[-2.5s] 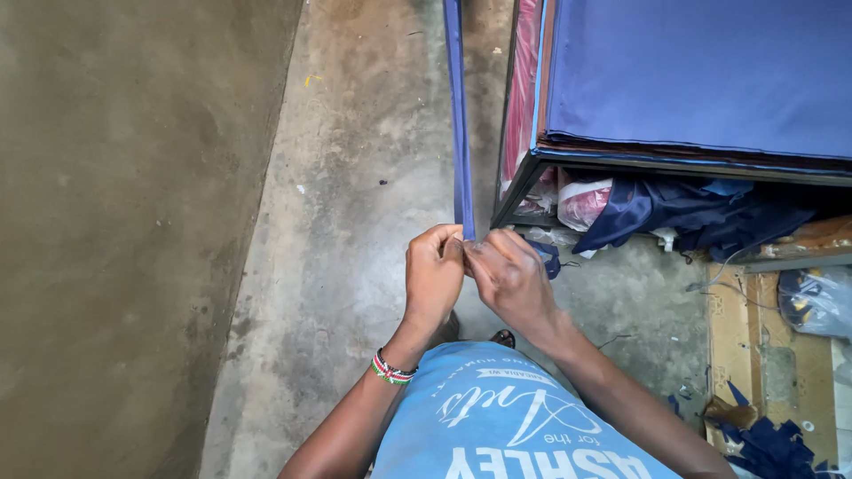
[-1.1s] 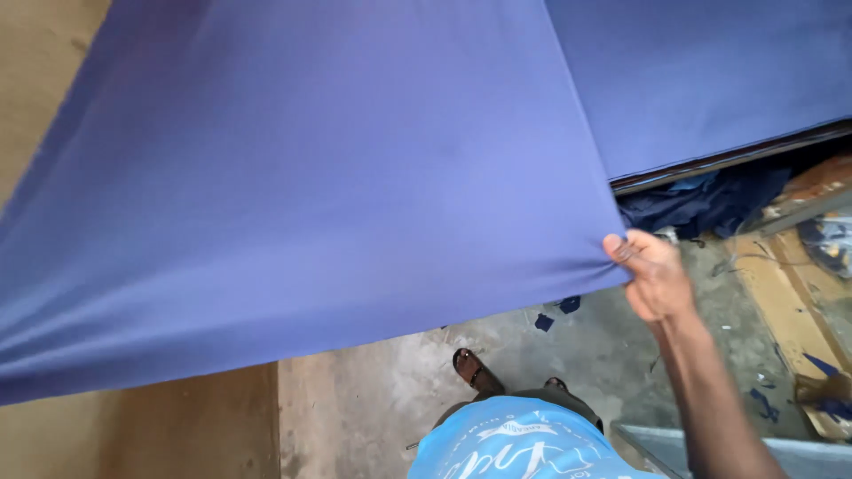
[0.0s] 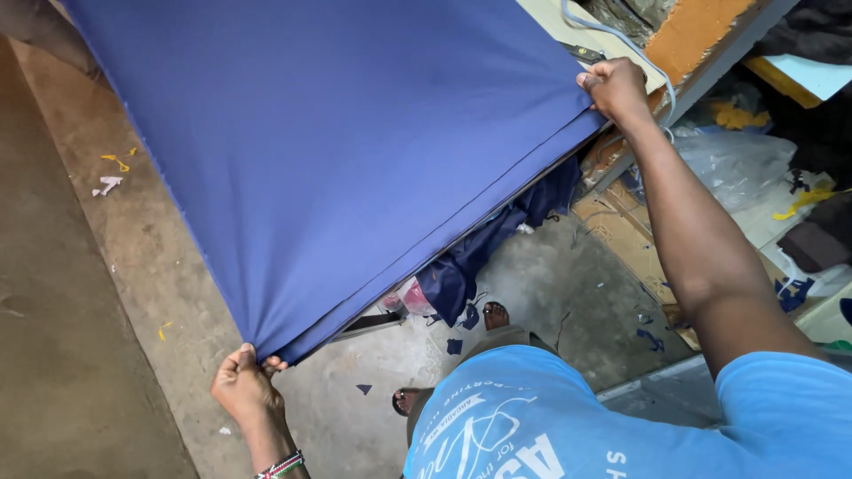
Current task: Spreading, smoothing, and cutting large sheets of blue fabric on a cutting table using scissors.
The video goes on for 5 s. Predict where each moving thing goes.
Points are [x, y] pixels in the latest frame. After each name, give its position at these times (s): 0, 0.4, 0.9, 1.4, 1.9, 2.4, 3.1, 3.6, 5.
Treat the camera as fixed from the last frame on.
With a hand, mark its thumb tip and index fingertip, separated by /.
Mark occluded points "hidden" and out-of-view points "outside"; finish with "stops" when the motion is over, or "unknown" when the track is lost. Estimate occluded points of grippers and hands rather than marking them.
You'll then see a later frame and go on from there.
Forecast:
blue fabric sheet: [339, 120] [347, 124] [342, 137] [364, 162] [362, 162] [356, 148] [337, 120] [349, 99] [370, 30]
left hand: [246, 347]/[250, 356] [256, 340]/[256, 345] [264, 345]/[263, 352] [271, 352]/[267, 361] [272, 355]/[270, 361] [352, 247]/[310, 230] [366, 247]/[325, 230] [369, 248]/[329, 228] [600, 147]/[597, 84]
right hand: [577, 74]/[583, 87] [578, 93]/[588, 81] [588, 102]/[598, 99] [598, 106]/[607, 99] [597, 109]/[606, 102] [593, 109]/[601, 102] [593, 93]/[601, 97] [565, 63]/[581, 66] [433, 14]/outside

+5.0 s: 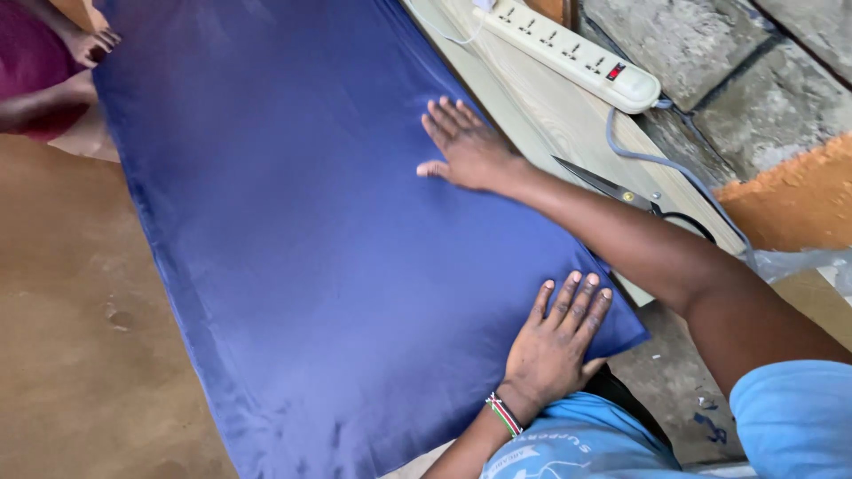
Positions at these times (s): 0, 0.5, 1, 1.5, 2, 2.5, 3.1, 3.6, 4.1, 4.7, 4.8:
blue fabric sheet: [333, 220] [353, 231] [350, 207] [360, 196] [363, 187] [359, 191] [352, 185] [347, 208] [330, 200] stops
left hand: [604, 366]/[608, 293] [605, 367]/[610, 295] [599, 331]/[619, 308] [606, 318]/[621, 294] [595, 316]/[611, 284] [589, 337]/[571, 304] [251, 409]/[222, 398] stops
right hand: [416, 172]/[422, 118] [391, 73]/[409, 24] [362, 22]/outside [359, 10]/outside [435, 147]/[426, 102] [554, 235]/[541, 212] [550, 264]/[537, 236] [495, 362]/[483, 341] outside outside outside

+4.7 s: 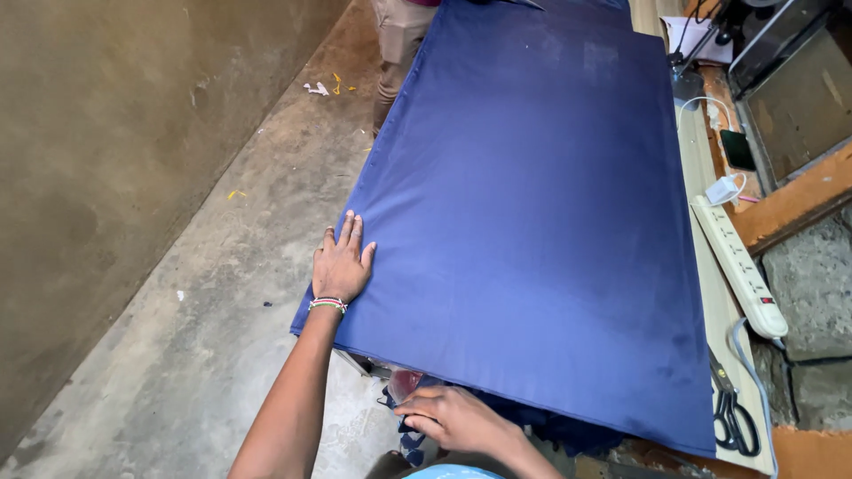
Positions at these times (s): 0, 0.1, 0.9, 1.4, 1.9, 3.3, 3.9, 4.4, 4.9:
left hand: [374, 247]/[358, 220] [373, 249]/[357, 221] [319, 302]/[315, 269] [309, 313]/[316, 297] [307, 313]/[315, 303] [254, 423]/[263, 424] outside outside unknown
right hand: [408, 424]/[397, 417] [400, 428]/[389, 422] [251, 477]/[255, 466] [240, 477]/[247, 459] outside/[265, 463] outside outside [307, 467]/[305, 453] [286, 449]/[290, 438]

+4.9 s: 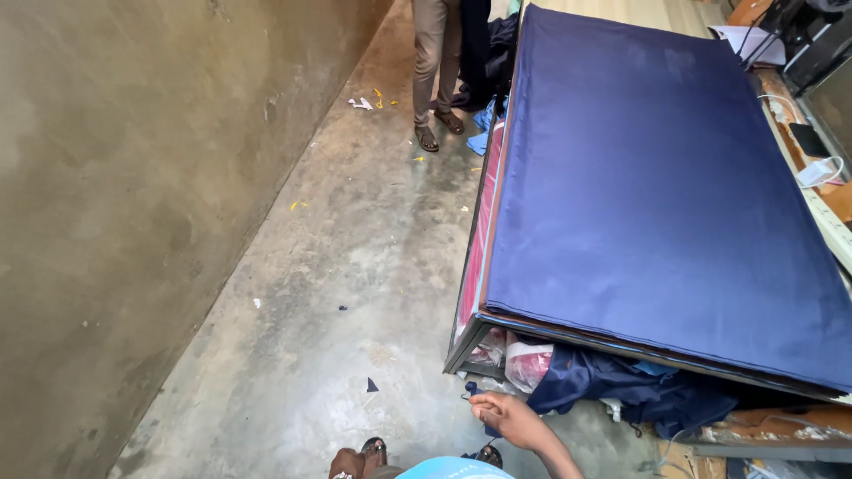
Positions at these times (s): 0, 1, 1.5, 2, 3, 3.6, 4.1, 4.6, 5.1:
blue fabric sheet: [475, 40] [475, 40] [421, 208] [426, 198] [375, 266] [440, 254] [408, 191] [419, 231] [399, 210]
right hand: [474, 412]/[467, 406] [404, 384]/[395, 367] [443, 262]/[428, 263] [431, 348]/[434, 360] outside outside [410, 417]/[425, 441] [439, 375]/[435, 391] [374, 420]/[382, 430]

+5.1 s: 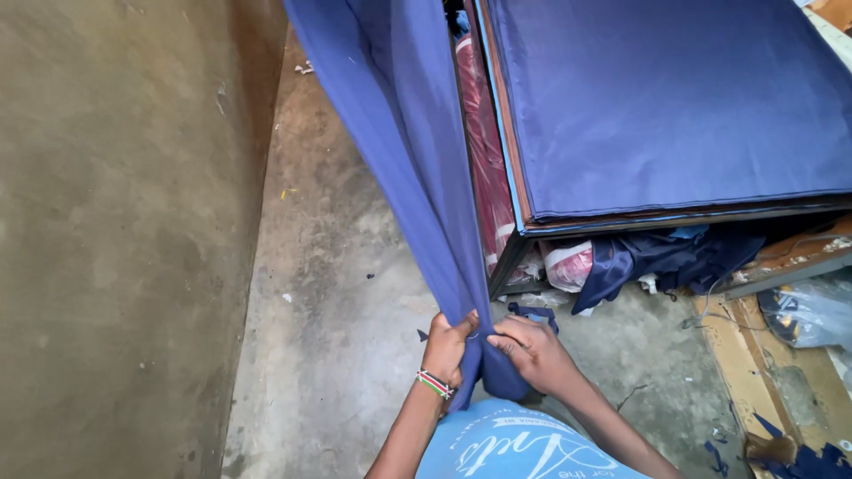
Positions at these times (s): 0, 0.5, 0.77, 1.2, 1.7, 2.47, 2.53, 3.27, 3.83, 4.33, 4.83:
blue fabric sheet: [413, 153] [432, 167] [433, 167] [433, 169] [420, 176] [428, 197] [429, 197] [431, 198] [230, 226] [233, 195] [331, 150]
left hand: [474, 308]/[472, 304] [459, 288]/[463, 289] [457, 281]/[462, 286] [457, 295]/[459, 297] [454, 287]/[464, 285] [446, 297]/[453, 295] [447, 299]/[455, 296] [414, 287]/[428, 299] unknown
right hand: [488, 339]/[497, 346] [476, 309]/[479, 304] [474, 308]/[474, 303] [483, 303]/[487, 298] [474, 296]/[474, 289] [465, 307]/[459, 306] [465, 307]/[460, 308] [477, 303]/[462, 296] [418, 306]/[411, 320] [423, 329]/[418, 330] [580, 249]/[582, 256]

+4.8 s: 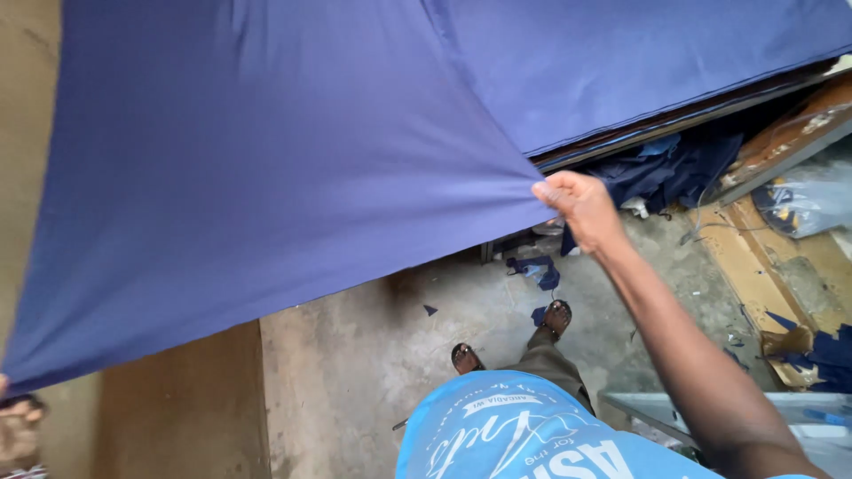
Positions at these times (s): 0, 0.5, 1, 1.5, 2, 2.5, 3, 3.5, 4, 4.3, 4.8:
blue fabric sheet: [266, 146] [476, 52] outside outside [591, 5] [590, 29] [593, 34] [593, 38] [584, 11] outside outside
left hand: [35, 368]/[56, 379] [273, 224]/[273, 228] [406, 134]/[408, 141] [449, 146]/[449, 150] [453, 153]/[448, 159] [456, 161]/[450, 164] [453, 168]/[448, 171] [457, 163]/[446, 157] [645, 114]/[647, 64] [630, 134]/[641, 79] [623, 139]/[633, 83]
right hand: [538, 189]/[542, 195] [771, 53]/[777, 60] outside/[838, 3] [815, 15]/[828, 19] [823, 27]/[840, 24] [824, 39]/[835, 39] [825, 44]/[839, 45] [827, 42]/[837, 46] [831, 40]/[839, 44] [849, 79]/outside [678, 252]/[673, 250]

